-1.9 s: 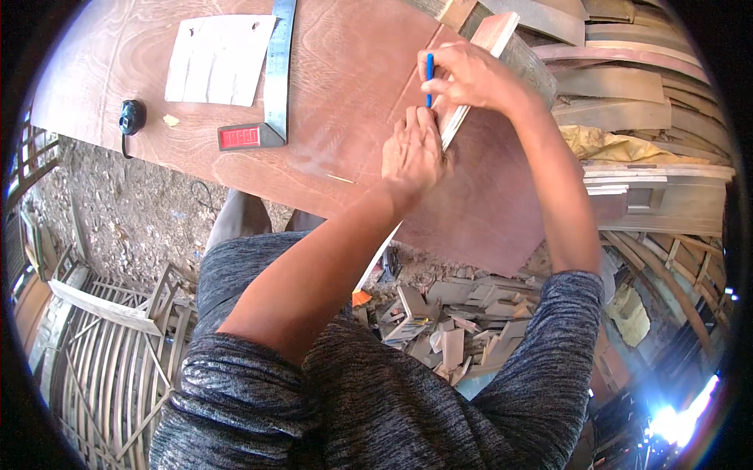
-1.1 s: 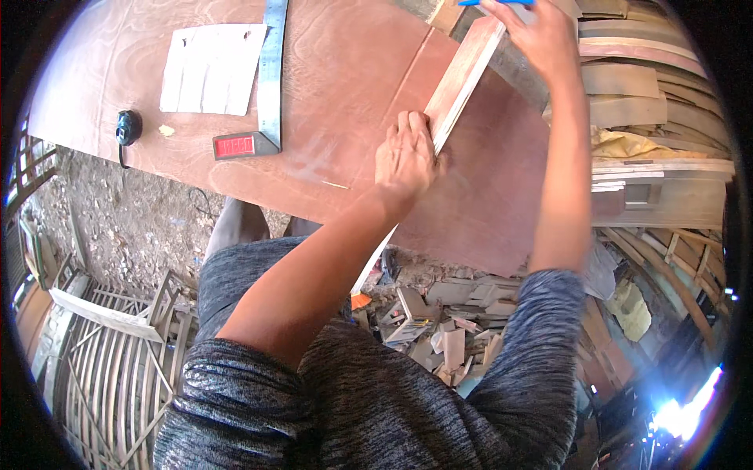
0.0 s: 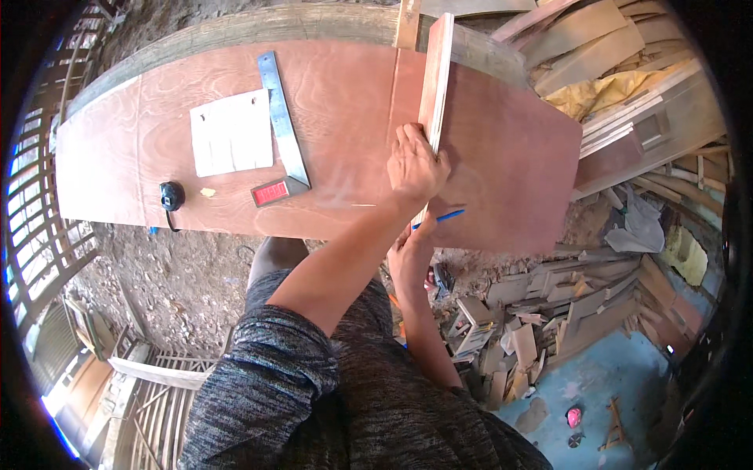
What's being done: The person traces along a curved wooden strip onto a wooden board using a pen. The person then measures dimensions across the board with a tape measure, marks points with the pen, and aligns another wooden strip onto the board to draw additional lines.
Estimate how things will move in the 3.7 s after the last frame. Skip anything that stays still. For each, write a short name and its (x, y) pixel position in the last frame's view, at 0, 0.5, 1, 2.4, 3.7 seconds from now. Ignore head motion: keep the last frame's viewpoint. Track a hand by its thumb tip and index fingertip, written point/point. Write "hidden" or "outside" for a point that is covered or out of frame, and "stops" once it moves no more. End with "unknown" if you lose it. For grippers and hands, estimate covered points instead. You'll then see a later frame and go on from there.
curved wooden strip: (431, 127) (430, 125) (431, 123) (424, 144) (426, 149)
left hand: (439, 152)/(418, 131) (442, 152)/(417, 127) (443, 153)/(417, 128) (463, 46)/(434, 25) (456, 44)/(441, 34)

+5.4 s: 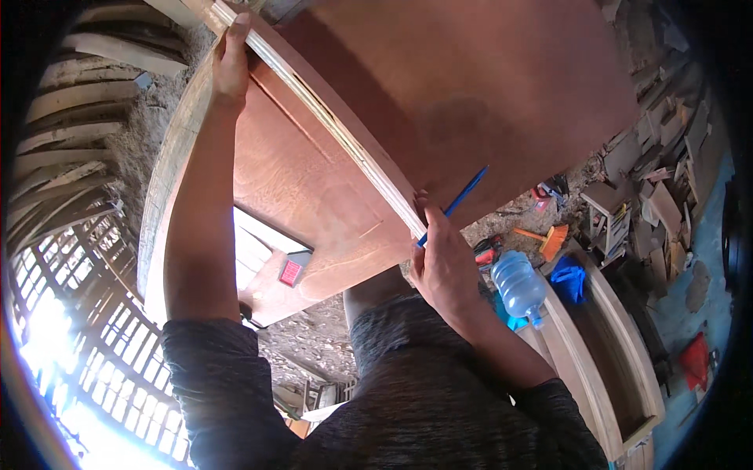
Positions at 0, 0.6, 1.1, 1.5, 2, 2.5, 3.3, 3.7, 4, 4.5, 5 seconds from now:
curved wooden strip: (347, 135) (371, 175) (376, 178) (378, 138) (383, 112) (391, 110) (403, 121) (405, 124) (407, 121) (410, 127) (416, 128)
blue pen: (454, 204) (515, 251) (520, 258) (507, 233) (336, 176) (339, 168) (356, 191) (379, 218) (392, 229) (402, 237) (413, 246)
left hand: (242, 14)/(255, 15) (224, 23)/(237, 27) (227, 20)/(240, 19) (248, 17)/(260, 9) (260, 7)/(259, 6) (265, 4)/(264, 3) (264, 7)/(261, 14) (261, 7)/(260, 14) (258, 7)/(250, 14) (256, 9)/(260, 14) (263, 5)/(267, 15)
right hand: (419, 245)/(428, 199) (455, 291)/(493, 242) (478, 294)/(500, 254) (512, 313)/(521, 249) (346, 200)/(328, 177) (346, 188)/(335, 165) (366, 213)/(356, 190) (387, 235)/(378, 219) (401, 248)/(390, 229) (413, 253)/(397, 234) (421, 263)/(411, 245)

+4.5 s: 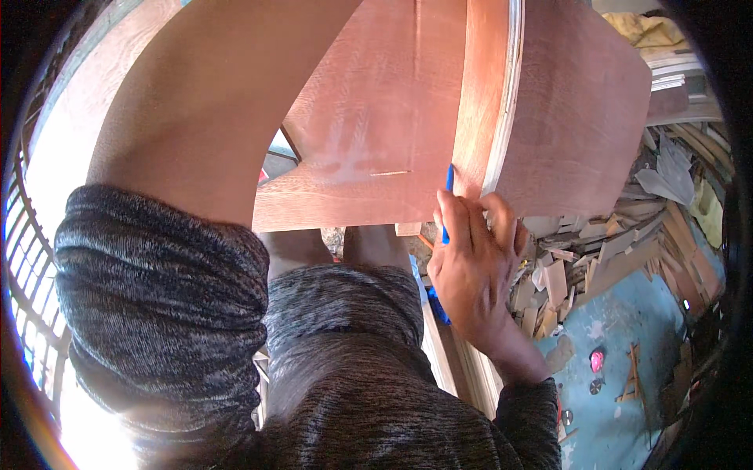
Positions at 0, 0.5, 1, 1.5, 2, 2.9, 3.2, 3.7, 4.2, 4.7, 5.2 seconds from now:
curved wooden strip: (488, 108) (491, 112) (490, 117) hidden hidden (427, 141) (418, 123) (601, 176) hidden (233, 370) (206, 407)
blue pen: (447, 203) (446, 217) (444, 222) (444, 239) (449, 292) (519, 308) (505, 307) (531, 316) (545, 365) (460, 329) (370, 406)
right hand: (445, 225)/(449, 198) (442, 238)/(448, 215) (440, 242)/(446, 220) (435, 260)/(441, 238) (448, 312)/(450, 288) (537, 326)/(526, 313) (494, 297)/(494, 288) (523, 296)/(535, 295) (540, 346)/(557, 340) (424, 346)/(422, 337) (315, 420)/(318, 401)

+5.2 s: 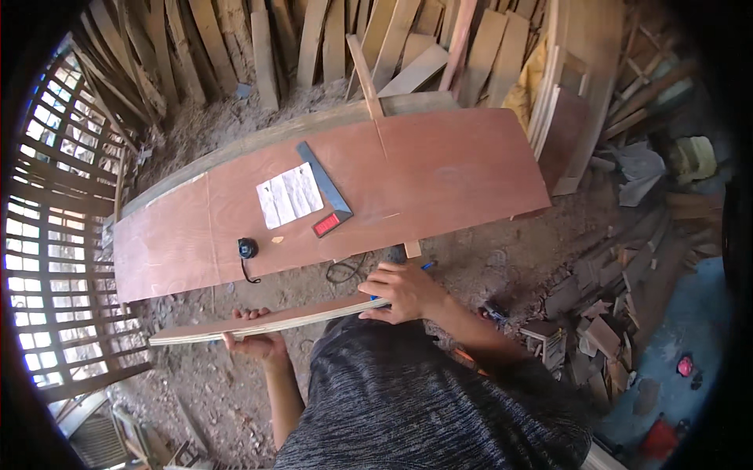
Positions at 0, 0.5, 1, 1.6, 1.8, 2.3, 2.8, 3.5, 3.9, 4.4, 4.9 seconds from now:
curved wooden strip: (277, 322) (192, 369) (192, 331) (180, 305) (179, 279) (198, 236) (190, 238) (181, 237) stops
blue pen: (400, 282) (330, 355) (259, 314) (225, 298) (226, 325) (255, 413) (257, 405) (210, 302) (138, 315) (153, 328) (150, 352)
black tape measure with yellow blade: (247, 248) (247, 248) (247, 248) (247, 248) (247, 248) (247, 248) (247, 248) (247, 248) (247, 248) (247, 248) (282, 239)
left hand: (222, 333)/(236, 312) (185, 375)/(179, 355) (212, 353)/(180, 343) (190, 315)/(172, 311) (186, 267)/(168, 258) (206, 205)/(192, 196) (192, 214)/(170, 213) (164, 356)/(163, 359) (142, 319)/(155, 300) (150, 332)/(165, 337) (148, 352)/(161, 357)
right hand: (365, 315)/(368, 290) (314, 363)/(321, 343) (252, 323)/(253, 314) (218, 297)/(221, 294) (219, 322)/(222, 318) (251, 407)/(256, 407) (252, 399)/(258, 396) (201, 298)/(214, 301) (129, 311)/(129, 299) (186, 300)/(199, 282) (274, 246)/(286, 229)

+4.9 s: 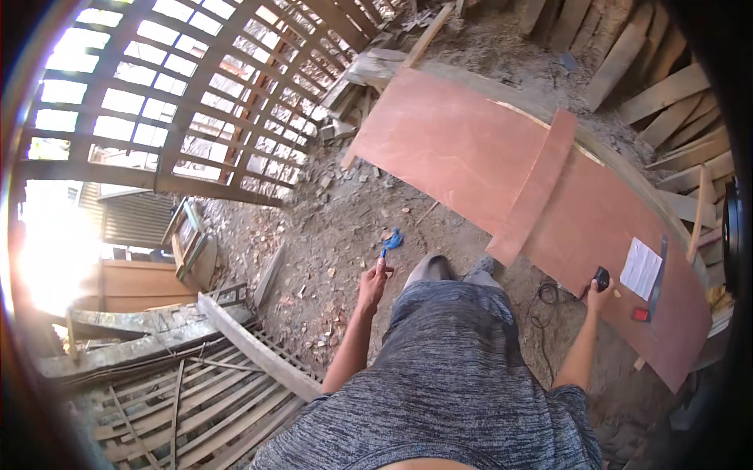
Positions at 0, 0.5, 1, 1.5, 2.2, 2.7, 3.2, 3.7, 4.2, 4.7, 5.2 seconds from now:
curved wooden strip: (539, 188) (539, 188) (546, 186) (595, 220) stops
blue pen: (381, 258) (489, 221) (534, 178) (585, 211) (528, 259) (386, 206) (346, 186) (342, 157) (351, 158) (345, 159) (344, 157)
black tape measure with yellow blade: (601, 278) (580, 299) (507, 394) (531, 385) (541, 276) (412, 221) (402, 216) (443, 200) (450, 184) (437, 182) (428, 179)
left hand: (382, 259)/(393, 273) (492, 243)/(482, 226) (543, 214)/(530, 180) (590, 245)/(579, 213) (531, 271)/(524, 281) (394, 215)/(405, 215) (351, 191)/(354, 193) (352, 151)/(354, 153) (362, 151)/(362, 154) (354, 155)/(353, 158) (353, 156)/(353, 157)
right hand: (595, 280)/(612, 278) (576, 295)/(591, 294) (507, 393)/(516, 397) (529, 381)/(542, 385) (527, 280)/(549, 268) (394, 225)/(403, 208) (395, 225)/(398, 196) (458, 216)/(460, 205) (473, 203)/(474, 199) (469, 210)/(469, 206) (459, 211)/(462, 207)

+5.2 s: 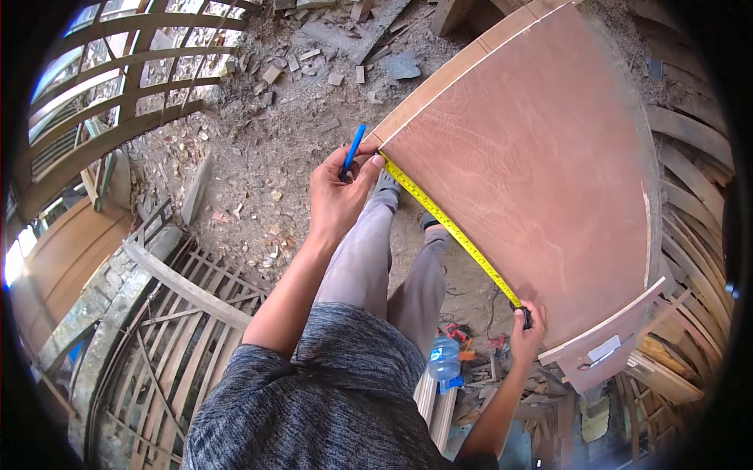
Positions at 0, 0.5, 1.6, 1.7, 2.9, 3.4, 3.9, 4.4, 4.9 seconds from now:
blue pen: (352, 152) (353, 152) (357, 145) (357, 144) (364, 144) (339, 128) (334, 113) (325, 94) (318, 91)
black tape measure with yellow blade: (524, 316) (524, 316) (524, 316) (523, 316) (525, 314) (526, 315) (526, 325) (545, 348) (542, 344)
left hand: (379, 161)/(374, 155) (376, 158)/(370, 152) (376, 152)/(370, 150) (376, 152)/(370, 150) (377, 152)/(369, 153) (355, 140)/(351, 132) (349, 130)/(343, 122) (335, 114)/(331, 108) (331, 107)/(327, 100)
right hand: (520, 311)/(524, 304) (516, 315)/(522, 306) (515, 315)/(520, 306) (515, 315)/(520, 306) (515, 312)/(521, 304) (516, 307)/(521, 298) (522, 322)/(528, 312) (541, 339)/(545, 333) (539, 332)/(544, 334)

